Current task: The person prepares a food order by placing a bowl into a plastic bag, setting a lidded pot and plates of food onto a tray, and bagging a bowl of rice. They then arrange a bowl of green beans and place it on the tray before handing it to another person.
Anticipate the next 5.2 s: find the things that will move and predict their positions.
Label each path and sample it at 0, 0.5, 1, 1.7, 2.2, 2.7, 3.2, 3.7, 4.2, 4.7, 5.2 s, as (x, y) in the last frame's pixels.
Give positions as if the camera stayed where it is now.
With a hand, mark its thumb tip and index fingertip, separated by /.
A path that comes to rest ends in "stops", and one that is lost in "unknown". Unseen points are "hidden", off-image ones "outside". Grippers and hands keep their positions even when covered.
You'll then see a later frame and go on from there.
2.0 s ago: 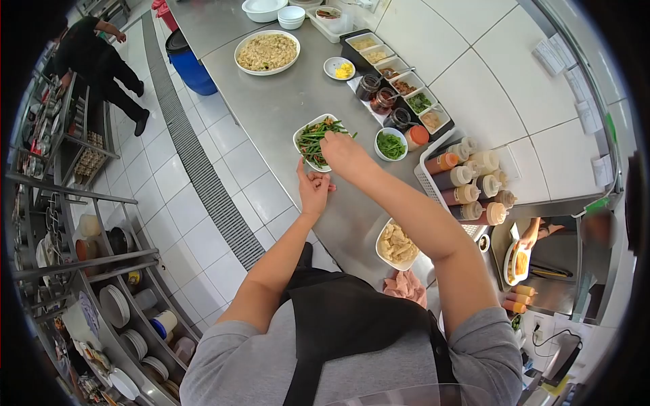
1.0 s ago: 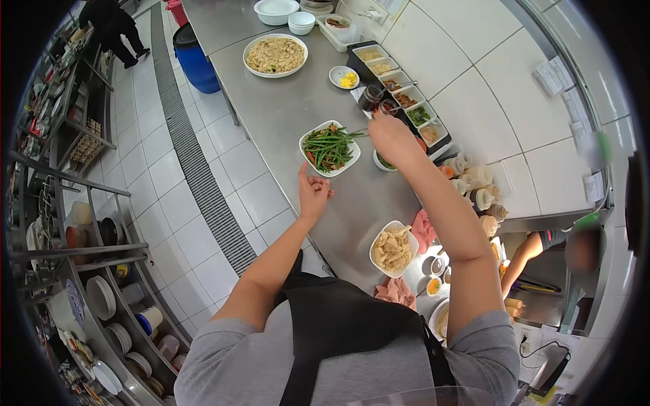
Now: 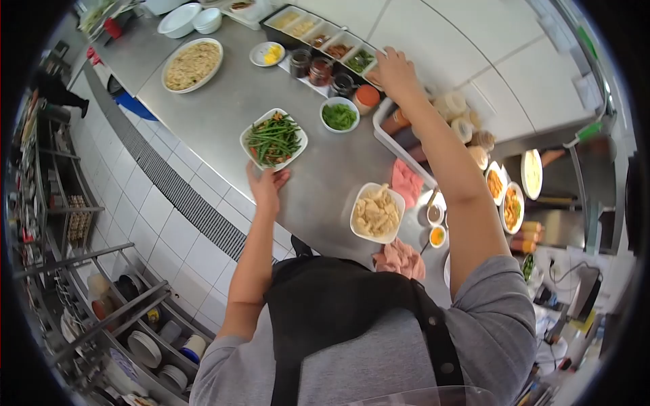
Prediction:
white square bowl of green beans: (274, 140) (282, 168) (300, 183) (304, 186) (298, 188) (281, 173) (283, 163) (287, 167) (285, 169) (291, 162) (291, 160)
bright pink cloth: (406, 182) (409, 176) (337, 170) (343, 153) (341, 168) (342, 162) (347, 164) (347, 175) (346, 174) (345, 183) (348, 176)
left hand: (272, 169)/(256, 161) (255, 186)/(255, 171) (271, 170)/(283, 158) (280, 165)/(285, 154) (271, 169)/(276, 161) (249, 181)/(248, 172) (270, 187)/(261, 186) (294, 195)/(281, 197) (304, 194)/(288, 196) (316, 198)/(302, 193) (278, 183)/(288, 186)
right hand: (379, 67)/(381, 60) (389, 177)/(389, 176) (305, 148)/(305, 145) (287, 159)/(290, 155) (312, 157)/(319, 154) (304, 153)/(310, 154) (316, 164)/(318, 165) (315, 175)/(319, 175) (309, 149)/(318, 149) (316, 168)/(322, 167) (308, 183)/(315, 181)

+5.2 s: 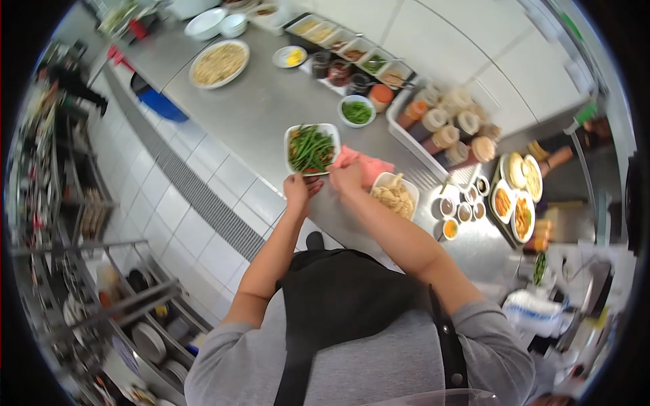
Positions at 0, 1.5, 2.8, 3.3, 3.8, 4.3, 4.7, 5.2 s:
white square bowl of green beans: (312, 149) (490, 269) (503, 268) stops
bright pink cloth: (365, 166) (403, 197) stops
left hand: (299, 170)/(308, 174) (467, 268)/(468, 269) (479, 228)/(470, 222) (571, 88)/(565, 63) (574, 85)/(570, 71) (574, 81)/(570, 66) (574, 74)/(572, 73) (572, 72)/(571, 74)
right hand: (328, 171)/(334, 170) (477, 307)/(482, 302) (479, 310)/(484, 304) (474, 313)/(481, 308) stops

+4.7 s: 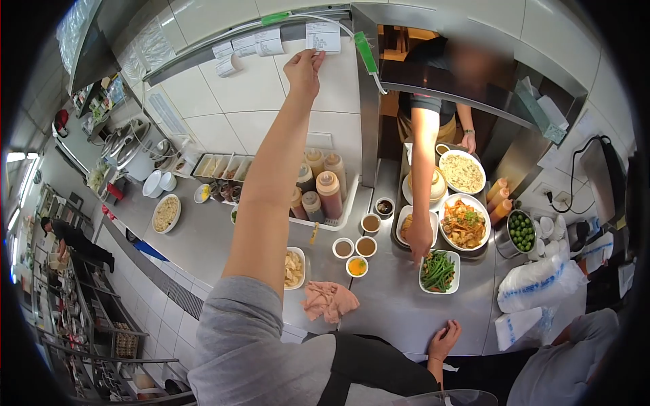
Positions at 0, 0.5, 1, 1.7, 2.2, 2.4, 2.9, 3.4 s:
left hand: (312, 50)/(313, 51) (310, 51)/(313, 52) (308, 45)/(310, 46) (306, 46)/(311, 44) (344, 108)/(348, 107) (367, 280)/(378, 274) (388, 339)/(384, 333) (397, 351)/(393, 341)
right hand: (446, 331)/(450, 323) (446, 331)/(450, 322) (445, 331)/(450, 322) (444, 331)/(450, 322) (446, 331)/(451, 323) (446, 331)/(452, 322) (504, 323)/(514, 324) (507, 318)/(506, 321)

